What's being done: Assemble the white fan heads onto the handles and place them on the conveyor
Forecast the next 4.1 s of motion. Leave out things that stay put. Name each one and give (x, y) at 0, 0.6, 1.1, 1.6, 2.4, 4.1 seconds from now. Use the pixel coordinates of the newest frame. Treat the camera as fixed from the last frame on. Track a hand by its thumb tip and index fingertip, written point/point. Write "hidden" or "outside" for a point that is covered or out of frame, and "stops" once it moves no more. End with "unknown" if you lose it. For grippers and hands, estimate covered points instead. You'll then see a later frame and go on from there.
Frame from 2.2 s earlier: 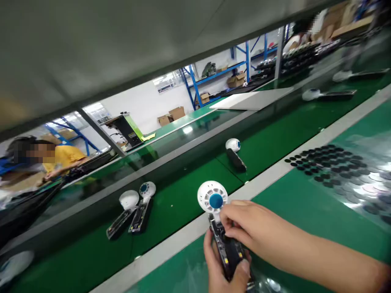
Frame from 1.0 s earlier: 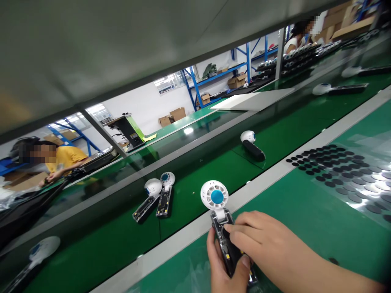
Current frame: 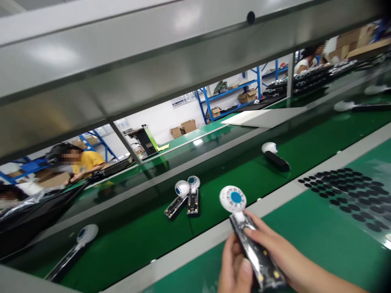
white-headed fan with black handle: (246, 234) (267, 165) stops
white-headed fan with black handle: (193, 196) (206, 192) (258, 246) (255, 246) (251, 241) (248, 239)
left hand: (234, 255)/(229, 236) (209, 195)/(206, 196) (280, 266)/(249, 244) (284, 272)/(242, 247) (282, 272)/(243, 247) unknown
right hand: (246, 225)/(239, 211) (247, 168)/(250, 159) unknown

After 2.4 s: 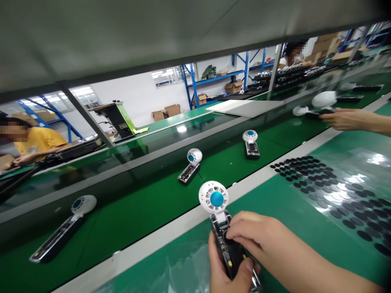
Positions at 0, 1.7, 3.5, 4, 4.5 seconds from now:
white-headed fan with black handle: (224, 228) (221, 233) (189, 173) stops
white-headed fan with black handle: (191, 166) (191, 166) outside (198, 283) (206, 280)
right hand: (235, 235)/(225, 247) (225, 225)/(215, 200) unknown

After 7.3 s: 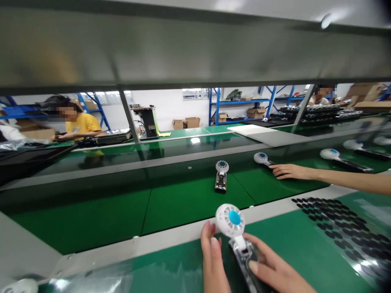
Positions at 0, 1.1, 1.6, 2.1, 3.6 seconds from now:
white-headed fan with black handle: (241, 247) (270, 177) stops
white-headed fan with black handle: (221, 177) (217, 231) (234, 239) (237, 244) (234, 243)
left hand: (211, 234)/(207, 223) (230, 240)/(221, 227) (256, 267)/(233, 235) (261, 270)/(237, 242) (246, 257)/(232, 234)
right hand: (251, 256)/(238, 235) outside unknown

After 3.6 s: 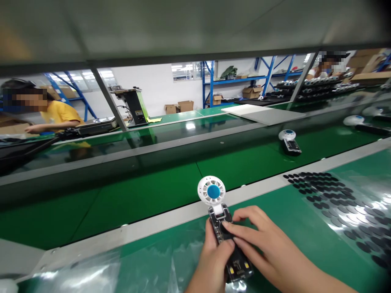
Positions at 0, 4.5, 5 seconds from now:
clear plastic sheets: (76, 275) outside outside
left hand: (234, 237)/(222, 214) outside outside

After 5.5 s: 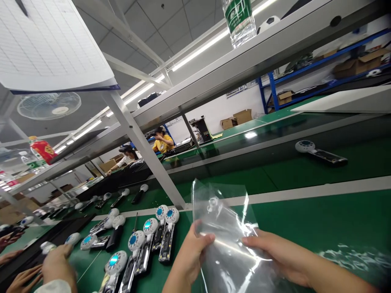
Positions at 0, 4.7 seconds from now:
clear plastic sheets: (227, 242) (250, 226)
left hand: (215, 234)/(203, 220) (200, 251)/(192, 229)
right hand: (244, 232)/(245, 227) (269, 206)/(252, 209)

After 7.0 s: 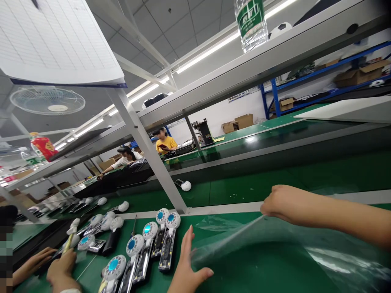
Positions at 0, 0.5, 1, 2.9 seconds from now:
clear plastic sheets: (254, 230) (258, 232) (256, 231) (267, 248)
left hand: (208, 267)/(191, 228) (207, 257)/(200, 235) (207, 250)/(193, 227) (185, 232)/(180, 231)
right hand: (273, 208)/(277, 220) (285, 202)/(279, 214) (279, 214)/(270, 217) (290, 217)/(276, 218)

